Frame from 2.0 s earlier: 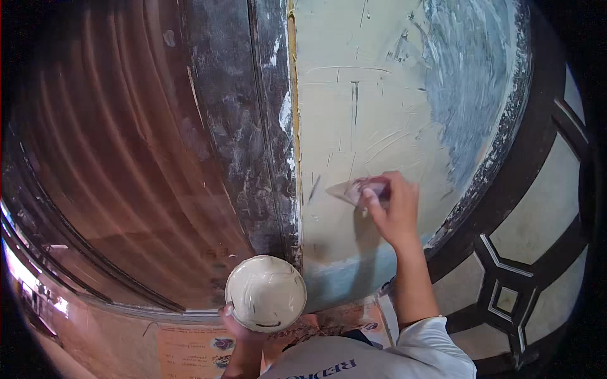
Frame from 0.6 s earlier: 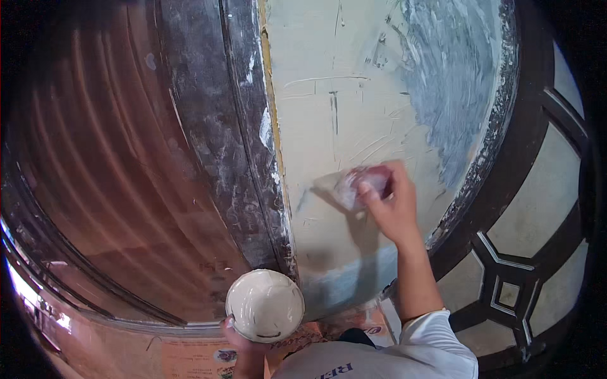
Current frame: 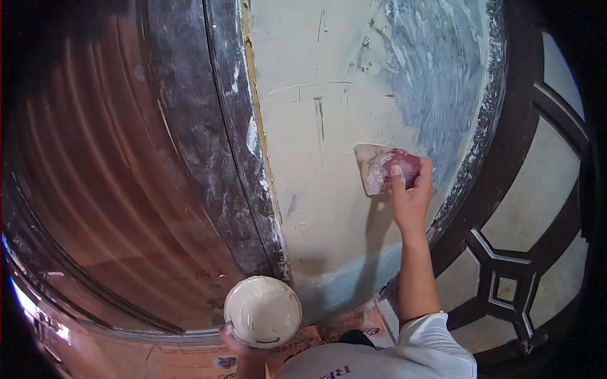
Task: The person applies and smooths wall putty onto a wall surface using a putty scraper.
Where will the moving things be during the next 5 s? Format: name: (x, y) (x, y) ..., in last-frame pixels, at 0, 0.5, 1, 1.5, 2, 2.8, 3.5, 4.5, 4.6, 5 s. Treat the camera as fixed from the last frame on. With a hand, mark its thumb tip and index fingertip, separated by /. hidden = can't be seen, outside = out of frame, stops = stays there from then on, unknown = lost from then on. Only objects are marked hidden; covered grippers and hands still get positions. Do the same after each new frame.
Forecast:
round bowl of putty: (263, 312) (263, 312) (263, 314) (262, 317) (261, 316) (264, 318) hidden (281, 315) stops
red putty scraper: (385, 169) (378, 169) (331, 145) (394, 102) (371, 142) (407, 181) (370, 194) (423, 180) (407, 190) (421, 184)
right hand: (387, 173)/(395, 164) (390, 163)/(400, 151) (362, 129)/(368, 112) (393, 102)/(402, 91) (387, 137)/(395, 123) (412, 177)/(415, 171) (379, 194)/(386, 185) (420, 180)/(426, 173) (412, 190)/(419, 182) (421, 186)/(425, 181)

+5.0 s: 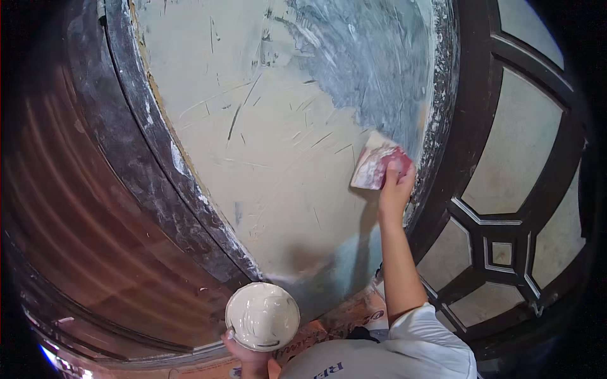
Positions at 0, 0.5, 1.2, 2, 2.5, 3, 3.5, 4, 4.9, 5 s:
round bowl of putty: (263, 316) (264, 315) (267, 310) (282, 299) (294, 296) (302, 290) (301, 295) (275, 313) (261, 316) (262, 316)
red putty scraper: (380, 163) (353, 164) (313, 176) (325, 192) (327, 196) (332, 202) (309, 234) (287, 247) (331, 209) (317, 224)
left hand: (226, 329)/(245, 302) (225, 325)/(249, 300) (228, 321)/(254, 294) (246, 317)/(261, 288) (258, 314)/(271, 284) (268, 306)/(280, 278) (264, 311)/(280, 282) (240, 333)/(253, 301) (227, 328)/(242, 303) (225, 325)/(245, 300)
right hand: (379, 166)/(385, 159) (363, 157)/(370, 149) (321, 176)/(329, 165) (336, 183)/(340, 172) (343, 182)/(345, 169) (357, 183)/(360, 175) (322, 225)/(323, 219) (301, 246)/(299, 236) (343, 199)/(346, 191) (328, 215)/(334, 207)

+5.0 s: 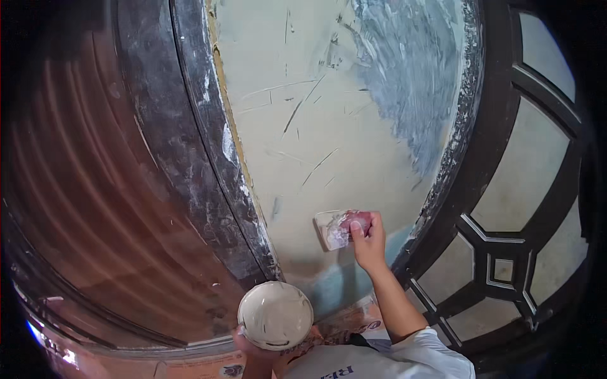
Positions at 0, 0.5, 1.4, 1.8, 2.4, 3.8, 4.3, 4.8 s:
round bowl of putty: (275, 316) (271, 315) (278, 315) (295, 311) (326, 312) (334, 298) (337, 304) (346, 301)
red putty scraper: (341, 227) (395, 165) (364, 214) (362, 233) (366, 169) (360, 256) (384, 254) (390, 255)
left hand: (236, 323)/(258, 299) (234, 323)/(257, 299) (236, 321)/(260, 300) (256, 319)/(277, 294) (287, 324)/(305, 297) (294, 306)/(315, 279) (300, 317)/(319, 288) (312, 317)/(327, 287)
right hand: (354, 219)/(359, 212) (402, 168)/(404, 162) (377, 207)/(379, 200) (374, 223)/(373, 217) (380, 168)/(385, 157) (359, 240)/(357, 236) (377, 241)/(374, 237) (385, 243)/(382, 235)

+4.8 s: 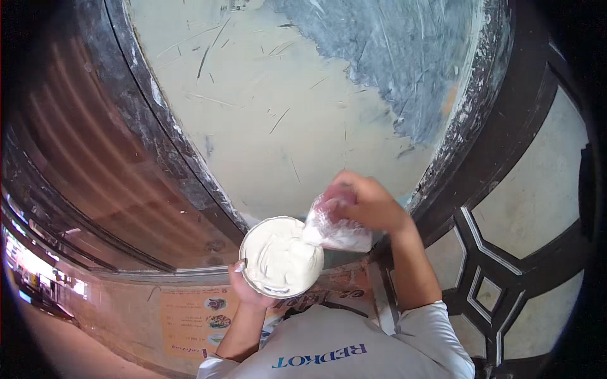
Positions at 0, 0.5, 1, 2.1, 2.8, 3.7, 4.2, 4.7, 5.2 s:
round bowl of putty: (282, 257) (255, 246) (241, 245) (240, 246) (235, 246) (235, 242) (232, 246) (226, 251) (239, 258)
red putty scraper: (336, 223) (310, 215) (310, 141) (292, 137) (234, 100) (326, 19) (240, 22) (280, 90) (370, 173)
left hand: (239, 260)/(270, 237) (213, 255)/(241, 228) (201, 250)/(228, 224) (201, 250)/(226, 228) (197, 252)/(222, 228) (197, 245)/(221, 223) (195, 249)/(221, 227) (190, 255)/(213, 233) (202, 259)/(229, 238)
right hand: (331, 206)/(335, 197) (322, 212)/(321, 196) (324, 137)/(334, 126) (306, 131)/(315, 117) (248, 98)/(257, 75) (312, 25)/(332, 12) (244, 16)/outside (292, 83)/(308, 67) (377, 173)/(383, 168)

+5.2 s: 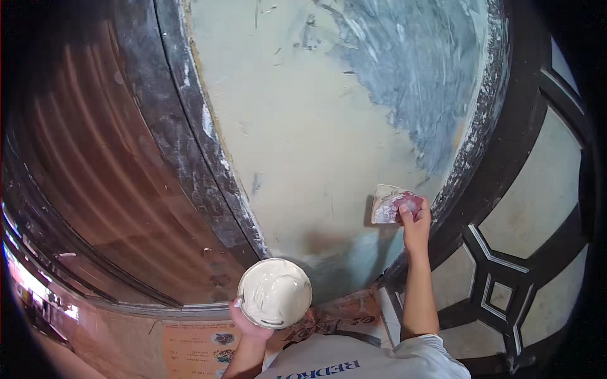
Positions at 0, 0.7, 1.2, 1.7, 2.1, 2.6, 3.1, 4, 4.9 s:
round bowl of putty: (274, 294) (296, 313) (305, 312) (304, 310) (309, 307) (319, 307) (327, 304) (335, 309) (311, 299)
red putty scraper: (395, 205) (351, 247) (361, 189) (376, 177) (385, 219) (388, 210) (387, 216) (388, 215) (380, 191)
left hand: (236, 298)/(260, 275) (260, 321)/(281, 296) (268, 324)/(287, 296) (269, 321)/(289, 294) (272, 315)/(293, 291) (281, 313)/(303, 290) (293, 314)/(311, 288) (302, 320)/(317, 293) (276, 303)/(297, 280)
right hand: (401, 205)/(405, 200) (358, 248)/(355, 241) (375, 196)/(373, 186) (390, 183)/(391, 177) (388, 217)/(391, 211) (393, 210)/(395, 204) (393, 216)/(395, 209) (396, 210)/(400, 203) (403, 175)/(408, 167)

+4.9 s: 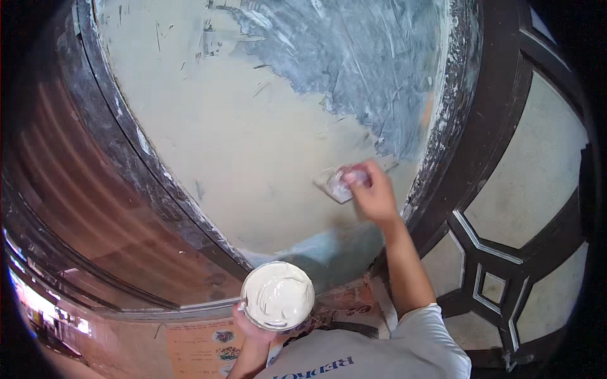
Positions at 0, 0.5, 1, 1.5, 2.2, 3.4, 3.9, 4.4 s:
round bowl of putty: (278, 297) (264, 273) (260, 258) (259, 263) (277, 272) (304, 267) (300, 271) (298, 272)
red putty scraper: (342, 182) (354, 192) (286, 235) (306, 240) (390, 226) (392, 210) (390, 210) (393, 199)
left hand: (241, 301)/(265, 277) (224, 274)/(251, 255) (220, 261)/(254, 244) (220, 265)/(249, 247) (238, 268)/(270, 252) (266, 264)/(293, 245) (262, 271)/(289, 250) (261, 272)/(287, 252)
right hand: (366, 163)/(372, 154) (367, 179)/(373, 167) (291, 224)/(292, 193) (322, 246)/(324, 236) (396, 225)/(396, 219) (399, 207)/(405, 205) (398, 206)/(398, 206) (396, 196)/(399, 191)

